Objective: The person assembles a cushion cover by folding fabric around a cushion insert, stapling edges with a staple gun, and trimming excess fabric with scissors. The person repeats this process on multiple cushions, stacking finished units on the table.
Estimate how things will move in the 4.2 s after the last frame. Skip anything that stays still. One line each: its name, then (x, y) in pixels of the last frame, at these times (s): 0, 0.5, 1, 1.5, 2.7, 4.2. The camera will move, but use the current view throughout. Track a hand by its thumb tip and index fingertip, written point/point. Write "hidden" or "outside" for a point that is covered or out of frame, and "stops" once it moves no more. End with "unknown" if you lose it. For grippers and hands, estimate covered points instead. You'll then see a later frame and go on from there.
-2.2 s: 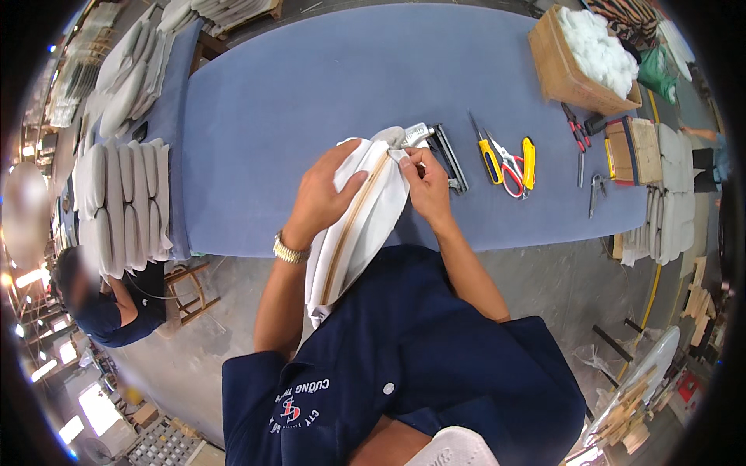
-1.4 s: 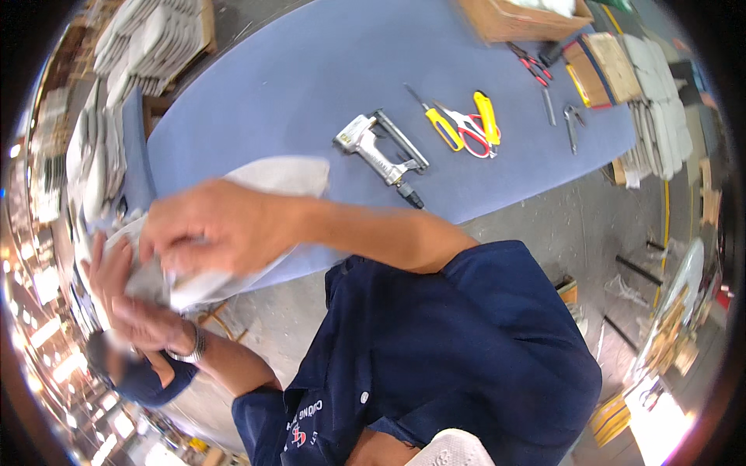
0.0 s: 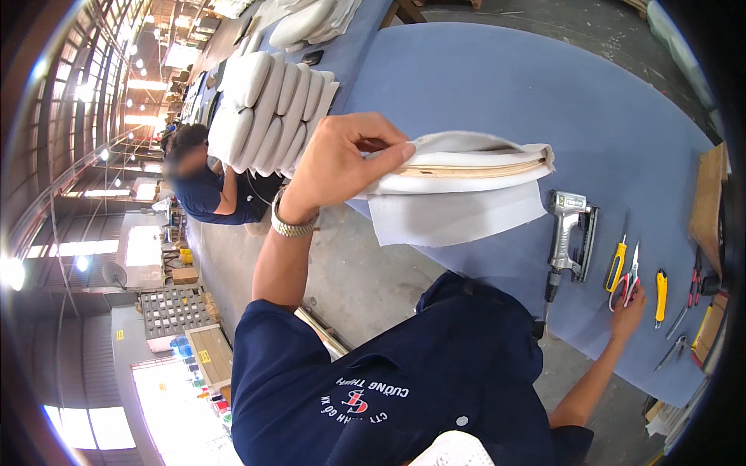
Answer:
grey fabric-covered cushion: (455, 184) (455, 187) (449, 193) (447, 201) (447, 195) (418, 190)
red and white scissors: (631, 283) (606, 256) (489, 221) (481, 224) (482, 215) (448, 183)
left hand: (406, 150)/(403, 149) (415, 149)/(406, 153) (408, 164)/(395, 171) (411, 177)/(399, 183) (408, 155)/(396, 164) (343, 74)/(381, 107)
right hand: (625, 301)/(639, 282) (580, 261)/(595, 227) (484, 264)/(484, 207) (472, 261)/(470, 208) (470, 251)/(477, 203) (436, 199)/(438, 151)

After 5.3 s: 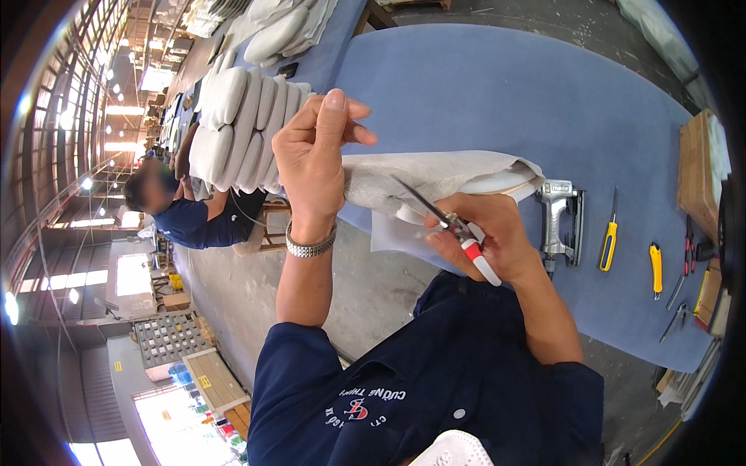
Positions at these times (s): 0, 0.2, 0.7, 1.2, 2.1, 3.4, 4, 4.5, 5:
red and white scissors: (457, 230) (480, 195) (473, 209) (471, 201) (485, 221) (469, 217) (467, 215) (470, 212) (464, 209)
left hand: (332, 94)/(363, 111) (329, 94)/(358, 112) (330, 92)/(357, 109) (396, 131)/(396, 136) (400, 169)/(390, 173) (410, 177)/(403, 182) (406, 169)/(394, 180) stops
right hand: (429, 242)/(430, 215) (440, 212)/(447, 168) (445, 213)/(450, 203) (447, 200)/(450, 188) (473, 261)/(479, 213) (463, 246)/(471, 210) (460, 254)/(465, 208) (461, 252)/(461, 206) (459, 245)/(459, 200)

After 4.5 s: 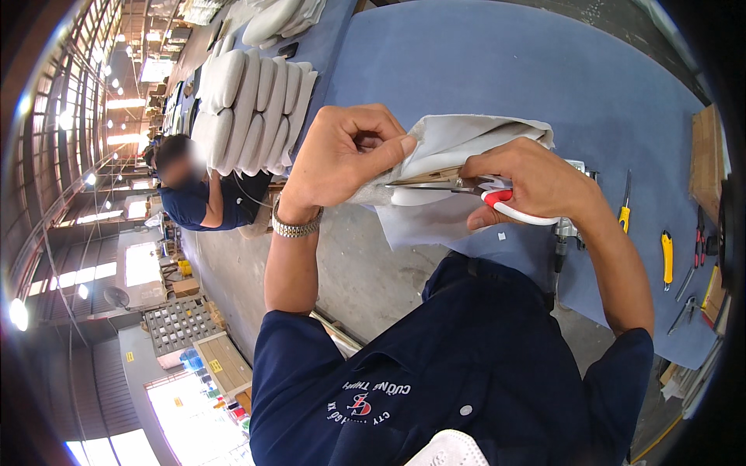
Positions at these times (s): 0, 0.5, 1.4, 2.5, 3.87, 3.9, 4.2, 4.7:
grey fabric-covered cushion: (446, 170) (446, 170) (443, 167) (435, 192) (416, 153) (417, 155) (417, 146) (419, 142)
red and white scissors: (480, 191) (475, 188) (476, 177) (440, 208) (411, 211) (413, 213) (410, 207) (407, 207)
left hand: (413, 142)/(400, 157) (412, 145)/(399, 157) (328, 83)/(336, 98) (395, 214)/(376, 172) (414, 222)/(401, 189) (414, 222)/(400, 189) (413, 213)/(396, 185) (407, 209)/(390, 185)
right hand: (471, 234)/(471, 185) (469, 226)/(469, 178) (467, 205)/(474, 167) (419, 200)/(416, 211) (398, 207)/(412, 219) (401, 207)/(415, 219) (400, 199)/(408, 212) (399, 201)/(410, 211)

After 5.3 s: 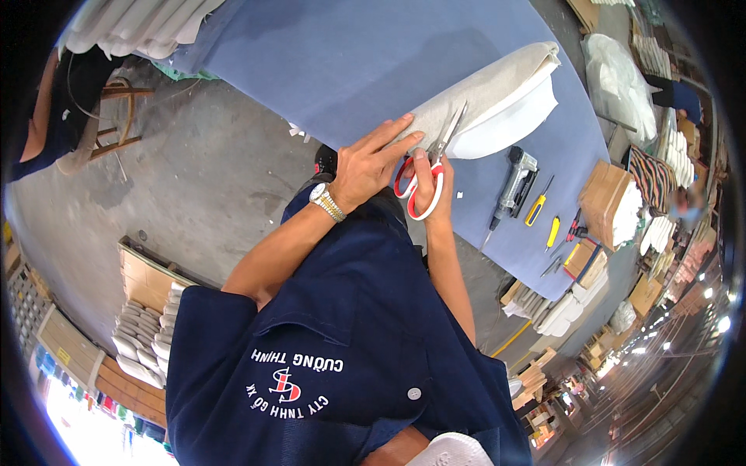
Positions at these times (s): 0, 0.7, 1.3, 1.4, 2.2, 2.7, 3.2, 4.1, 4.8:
grey fabric-covered cushion: (484, 103) (482, 117) (501, 136) (504, 150) (524, 117) (545, 145) (566, 193) (544, 158) (473, 112)
red and white scissors: (434, 163) (446, 180) (519, 217) (525, 221) (536, 222) (543, 223) stops
left hand: (404, 152)/(409, 119) (410, 169)/(406, 130) (433, 176)/(431, 142) (444, 178)/(443, 140) (605, 43)/(559, 15) (622, 87)/(587, 56) (618, 162)/(597, 132) (615, 126)/(602, 110) (405, 152)/(400, 157)
right hand: (418, 150)/(411, 159) (430, 169)/(425, 173) (508, 210)/(514, 204) (515, 217)/(525, 214) (623, 326)/(614, 316) (634, 380)/(637, 376) (619, 411)/(614, 409) (554, 182)/(588, 138) (567, 135)/(556, 127)

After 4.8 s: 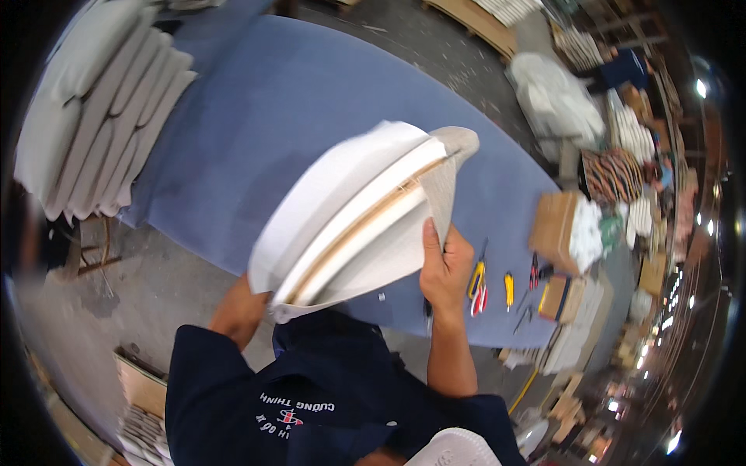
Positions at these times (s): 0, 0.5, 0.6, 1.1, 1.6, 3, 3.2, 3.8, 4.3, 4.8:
grey fabric-covered cushion: (361, 219) (333, 311) (344, 313) (352, 318) (348, 306) (353, 309) (357, 310) (348, 303) (351, 300) (357, 293)
silver pneumatic staple gun: (442, 265) (442, 265) (442, 265) (442, 265) (442, 265) (442, 265) (441, 258) (446, 296) (428, 314) (425, 313)
left hand: (324, 266)/(327, 269) (290, 302)/(286, 291) (305, 279)/(298, 261) (408, 302)/(419, 257) (402, 291)/(411, 260) (398, 293)/(401, 254) (400, 296)/(409, 262) (399, 283)/(407, 255) (385, 284)/(412, 256) (386, 289)/(409, 258)
right hand: (427, 222)/(420, 216) (404, 300)/(414, 294) (417, 291)/(425, 289) (413, 281)/(404, 289) (401, 275)/(387, 278) (405, 275)/(401, 277) (420, 261)/(438, 253) (431, 304)/(437, 286) (418, 320)/(432, 294) (421, 320)/(434, 294)

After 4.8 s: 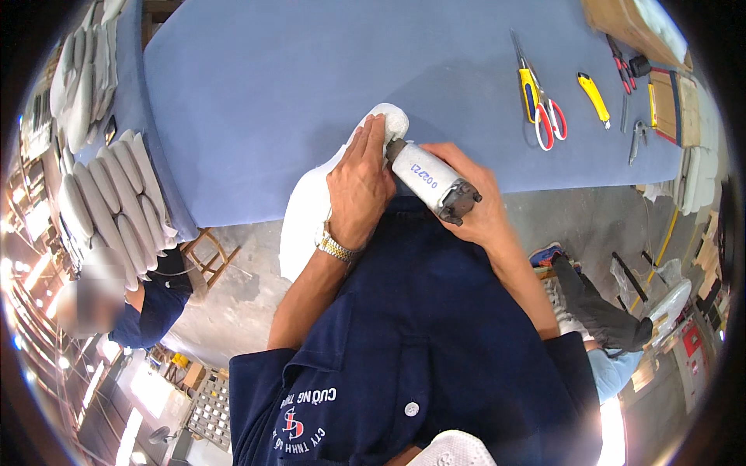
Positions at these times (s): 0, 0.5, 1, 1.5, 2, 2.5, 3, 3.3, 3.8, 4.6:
grey fabric-covered cushion: (332, 192) (330, 187) (329, 182) (331, 173) (329, 187) (365, 214) (396, 211) (365, 214) (314, 146) (263, 150)
silver pneumatic staple gun: (430, 181) (442, 196) (436, 191) (437, 190) (452, 179) (474, 120) stops
left hand: (379, 165)/(378, 116) (380, 169)/(379, 117) (376, 171)/(376, 116) (374, 170)/(372, 113) (387, 159)/(374, 113) (436, 175)/(397, 130) (322, 266)/(327, 260) (304, 284)/(301, 269) (211, 283)/(246, 236) (144, 280)/(153, 239)
right hand: (422, 195)/(422, 151) (427, 200)/(429, 157) (422, 195)/(421, 150) (417, 189)/(416, 144) (439, 186)/(440, 141) (457, 128)/(457, 109) (438, 134)/(435, 126) (434, 103)/(428, 88) (440, 10)/(425, 23) (461, 61)/(446, 58)

